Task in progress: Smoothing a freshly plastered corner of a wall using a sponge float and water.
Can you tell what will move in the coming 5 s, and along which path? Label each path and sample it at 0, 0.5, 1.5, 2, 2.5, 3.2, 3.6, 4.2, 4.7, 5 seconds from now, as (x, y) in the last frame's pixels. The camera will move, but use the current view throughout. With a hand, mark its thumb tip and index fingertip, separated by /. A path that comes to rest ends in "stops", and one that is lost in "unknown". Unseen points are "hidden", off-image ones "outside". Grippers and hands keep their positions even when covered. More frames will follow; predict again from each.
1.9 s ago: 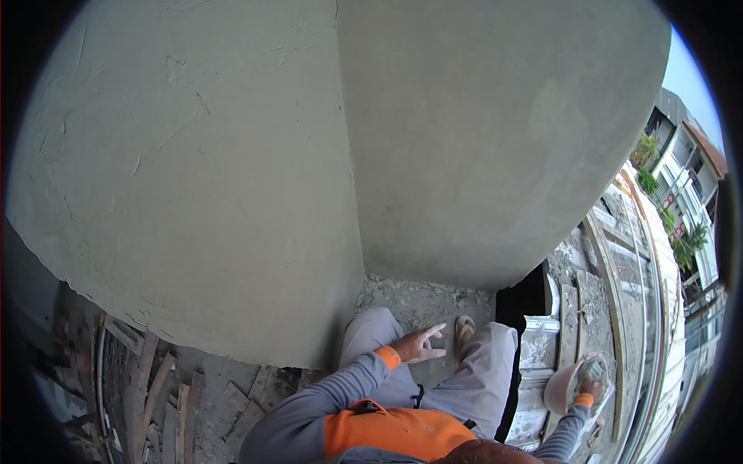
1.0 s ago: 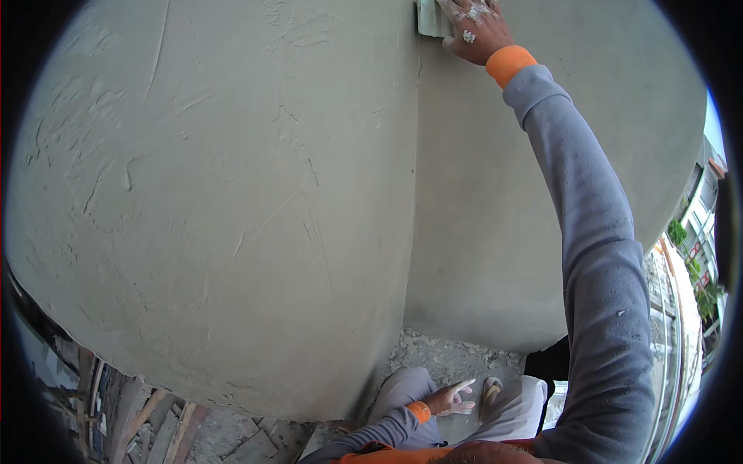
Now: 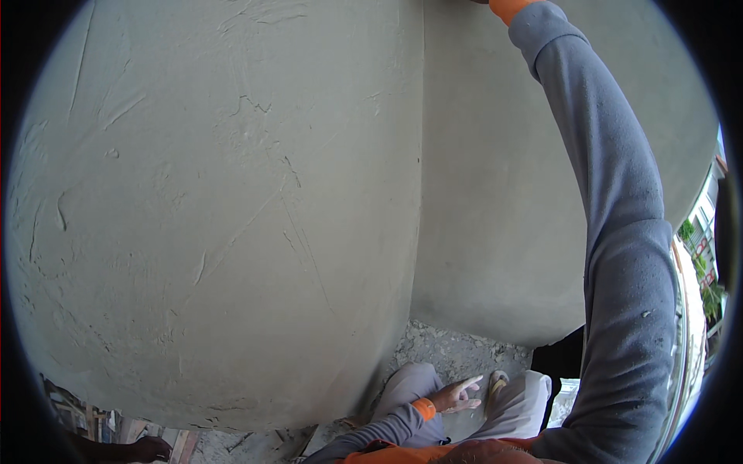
green sponge float: (435, 145) (433, 144) (452, 57) (476, 125) (500, 88) (531, 35) (563, 58) (545, 208) (551, 185) (563, 304)
right hand: outside (457, 151)/(440, 126) (472, 72)/(464, 33) (498, 144)/(485, 106) (515, 27)/outside (532, 66)/(543, 30) (570, 85)/(565, 48) (559, 212)/(554, 185) (558, 203)/(567, 174) (563, 324)/(575, 301)

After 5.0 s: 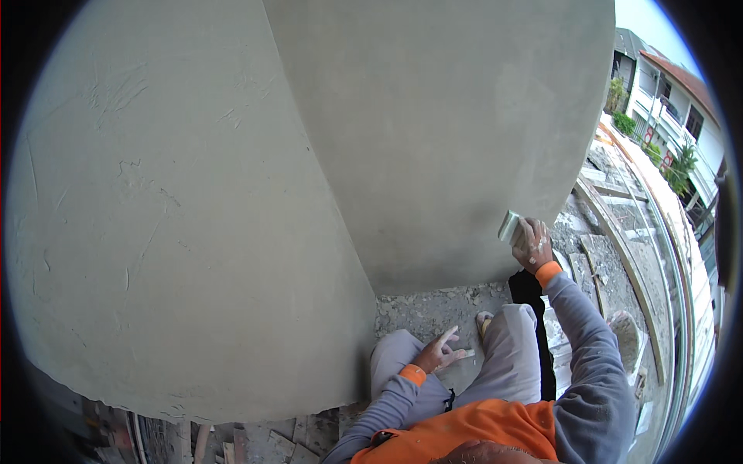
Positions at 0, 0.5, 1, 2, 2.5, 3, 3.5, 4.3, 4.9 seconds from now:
green sponge float: (512, 227) (612, 332) (618, 339) (607, 344) (608, 355) (605, 350) (615, 303) (529, 198) (546, 223)
left hand: (462, 354)/(455, 327) (463, 355)/(456, 327) (463, 356)/(455, 329) (459, 355)/(451, 333) (457, 354)/(451, 330) (456, 355)/(449, 332) (455, 355)/(449, 332) (441, 361)/(438, 338) (448, 363)/(444, 340)
right hand: (520, 246)/(523, 220) (613, 333)/(619, 326) (630, 341)/(629, 334) (604, 347)/(611, 342) (596, 361)/(603, 354) (597, 354)/(604, 353) (606, 308)/(630, 296) (523, 204)/(544, 210) (539, 212)/(553, 216)

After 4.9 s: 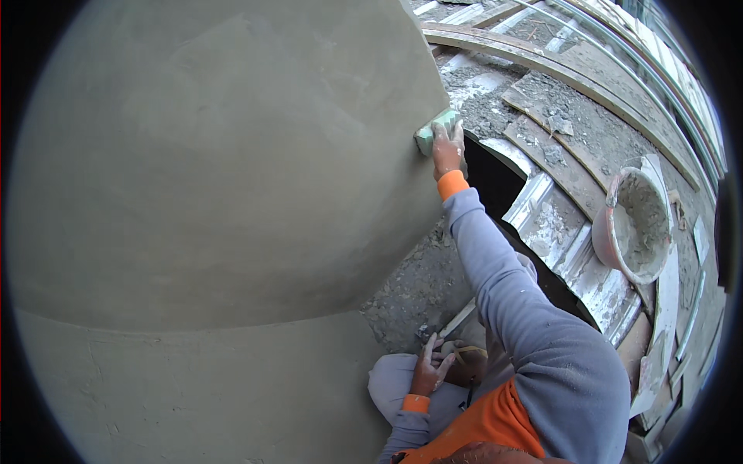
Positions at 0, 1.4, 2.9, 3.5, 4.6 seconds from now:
green sponge float: (437, 132) (390, 173) (439, 164) (394, 237) (389, 155)
right hand: (416, 130)/(438, 115) (399, 170)/(428, 152) (431, 160)/(450, 153) (404, 214)/(407, 217) (383, 148)/(408, 137)

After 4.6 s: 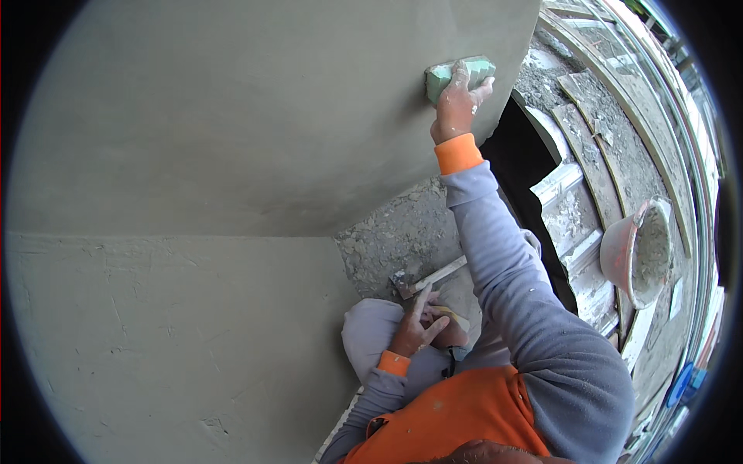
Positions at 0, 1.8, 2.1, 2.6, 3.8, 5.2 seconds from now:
green sponge float: (459, 78) (406, 118) (451, 99) (382, 140) (501, 27) (460, 118)
left hand: (446, 319)/(427, 284) (443, 319)/(424, 284) (441, 322)/(422, 286) (442, 320)/(422, 284) (442, 315)/(421, 280) (434, 298)/(403, 268)
right hand: (458, 67)/(484, 70) (401, 122)/(440, 101) (430, 105)/(457, 105) (369, 152)/(405, 129) (469, 32)/(514, 16) (448, 124)/(473, 99)

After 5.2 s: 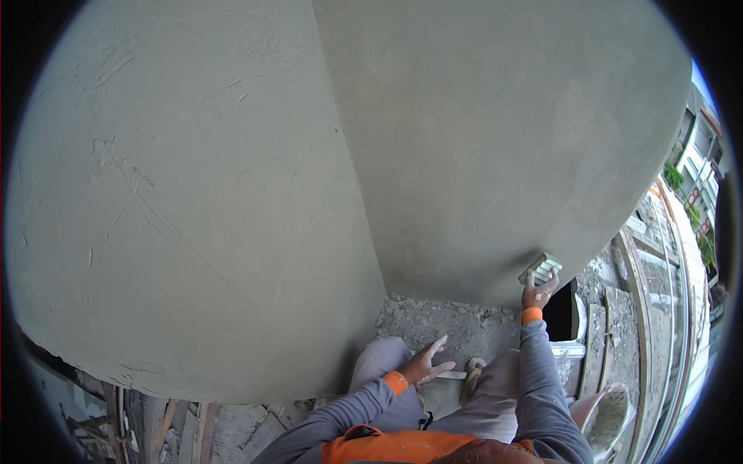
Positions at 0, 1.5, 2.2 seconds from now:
green sponge float: (540, 270) (477, 287) (488, 288)
left hand: (453, 364)/(445, 334) (388, 194)/(356, 153) (382, 262)/(365, 226)
right hand: (532, 269)/(554, 263) (468, 295)/(486, 279) (481, 293)/(499, 280)

